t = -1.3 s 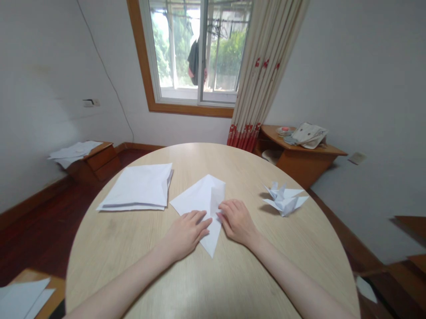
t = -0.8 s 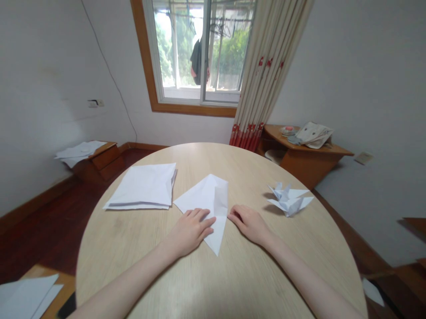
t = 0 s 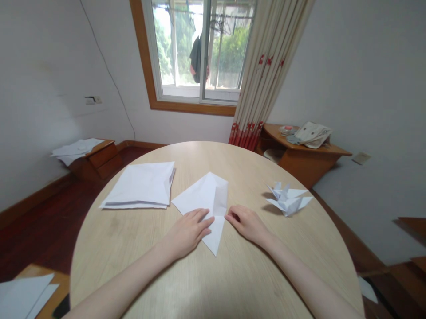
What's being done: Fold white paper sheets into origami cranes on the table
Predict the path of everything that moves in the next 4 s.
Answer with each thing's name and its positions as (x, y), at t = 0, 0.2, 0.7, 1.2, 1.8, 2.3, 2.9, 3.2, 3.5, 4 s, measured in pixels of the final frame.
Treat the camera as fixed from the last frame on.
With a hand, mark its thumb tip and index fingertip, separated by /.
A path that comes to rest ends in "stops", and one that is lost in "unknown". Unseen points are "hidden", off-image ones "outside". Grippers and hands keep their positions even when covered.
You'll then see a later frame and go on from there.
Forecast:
left hand: (209, 229)/(215, 220) (210, 229)/(215, 220) (209, 228)/(214, 219) (209, 228)/(215, 219) (209, 227)/(216, 219) (209, 227)/(215, 219) (209, 229)/(213, 223) (212, 240)/(212, 223) (213, 240)/(215, 219) (217, 261)/(221, 225)
right hand: (227, 214)/(230, 221) (227, 215)/(230, 222) (225, 221)/(228, 227) (222, 232)/(227, 238) (222, 247)/(226, 256) (221, 255)/(228, 260) (220, 230)/(227, 238) (224, 221)/(222, 222) (228, 218)/(218, 211) (228, 217)/(222, 218)

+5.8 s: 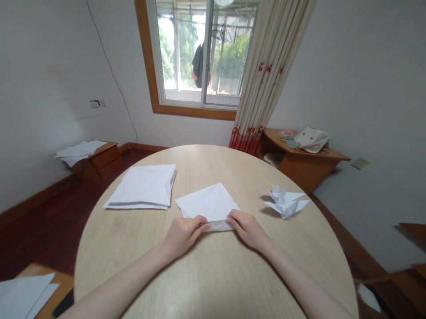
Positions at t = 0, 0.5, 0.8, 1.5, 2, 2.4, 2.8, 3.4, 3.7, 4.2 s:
white square paper sheet: (208, 207) (209, 211) (208, 216) (206, 217) (207, 216) (203, 222) (199, 232) (193, 241) (190, 251) (190, 251)
left hand: (208, 224)/(206, 227) (204, 219)/(200, 218) (204, 219)/(202, 214) (200, 217)/(200, 203) (201, 214)/(199, 203) (200, 214)/(206, 203) (211, 239)/(217, 241) (209, 248)/(212, 251) (212, 252)/(214, 256) (211, 252)/(219, 252)
right hand: (228, 216)/(230, 227) (228, 215)/(232, 226) (226, 217)/(229, 225) (225, 217)/(228, 224) (226, 216)/(228, 224) (223, 219)/(225, 227) (220, 226)/(223, 232) (222, 235)/(223, 238) (220, 240)/(221, 242) (219, 240)/(222, 242)

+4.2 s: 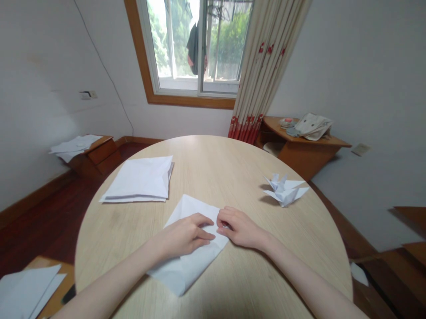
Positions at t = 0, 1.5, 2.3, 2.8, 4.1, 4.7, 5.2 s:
left hand: (210, 242)/(218, 241) (210, 235)/(216, 234) (209, 236)/(216, 236) (209, 236)/(216, 236) (214, 240)/(216, 237) (213, 239)/(217, 235) (215, 238)/(218, 230)
right hand: (218, 229)/(222, 231) (226, 233)/(242, 239) (229, 238)/(240, 243) (229, 233)/(240, 239) (236, 207)/(242, 216) (233, 206)/(237, 215) (222, 215)/(223, 217)

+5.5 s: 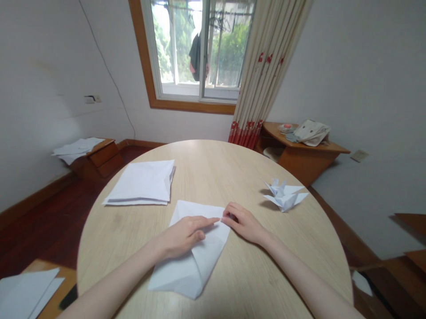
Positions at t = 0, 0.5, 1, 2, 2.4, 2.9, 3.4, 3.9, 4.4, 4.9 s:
white square paper sheet: (193, 245) (198, 242) (202, 239) (210, 221) (212, 214) (214, 212) (217, 212) (216, 218) (216, 221) (218, 226)
left hand: (205, 235)/(221, 222) (205, 241)/(215, 220) (203, 235)/(211, 216) (199, 217)/(199, 199) (196, 211)/(197, 192) (191, 206)/(181, 178) (191, 208)/(180, 177) (190, 199)/(196, 195) (174, 195)/(199, 198) (189, 203)/(208, 218)
right hand: (222, 217)/(226, 222) (227, 211)/(234, 223) (228, 218)/(232, 219) (229, 220)/(229, 199) (231, 213)/(231, 194) (233, 209)/(242, 181) (239, 206)/(256, 178) (244, 201)/(255, 178) (260, 200)/(249, 188) (254, 202)/(243, 206)

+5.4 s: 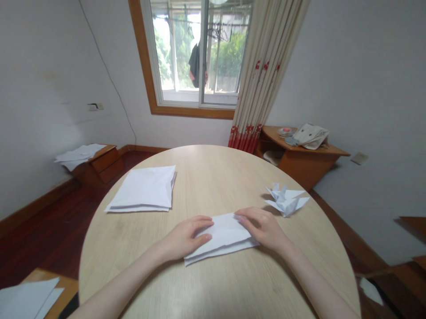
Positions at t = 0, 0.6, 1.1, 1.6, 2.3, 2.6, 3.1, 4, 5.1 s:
left hand: (211, 236)/(216, 225) (210, 244)/(218, 223) (215, 240)/(216, 221) (216, 240)/(211, 217) (214, 241)/(204, 213) (215, 260)/(215, 218) (207, 253)/(214, 222) (205, 225)/(209, 223) (197, 216)/(206, 208)
right hand: (240, 218)/(234, 217) (229, 232)/(217, 219) (220, 231)/(213, 214) (219, 233)/(218, 211) (224, 231)/(228, 205) (227, 230)/(227, 205) (230, 253)/(224, 211) (236, 226)/(228, 215) (245, 216)/(232, 203)

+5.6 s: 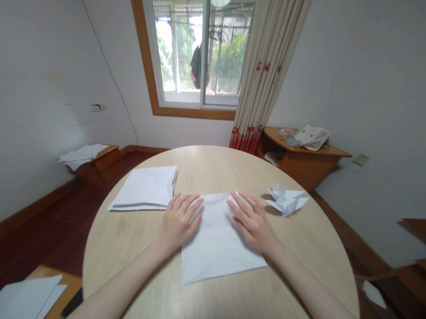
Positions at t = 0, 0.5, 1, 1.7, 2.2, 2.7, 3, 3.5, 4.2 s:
white square paper sheet: (216, 233) (215, 233) (218, 227) (223, 221) (222, 222) (222, 222) (222, 221) (222, 217) (220, 208)
left hand: (199, 213)/(205, 201) (203, 230)/(212, 219) (204, 229)/(209, 217) (207, 233)/(208, 224) (197, 219)/(201, 206) (189, 214)/(200, 211) (190, 223)/(202, 219) (192, 224)/(201, 219) (200, 217)/(198, 192)
right hand: (237, 217)/(227, 200) (227, 230)/(214, 214) (221, 241)/(212, 226) (224, 239)/(218, 219) (234, 227)/(230, 206) (250, 221)/(239, 212) (252, 231)/(241, 225) (251, 231)/(241, 220) (249, 219)/(248, 189)

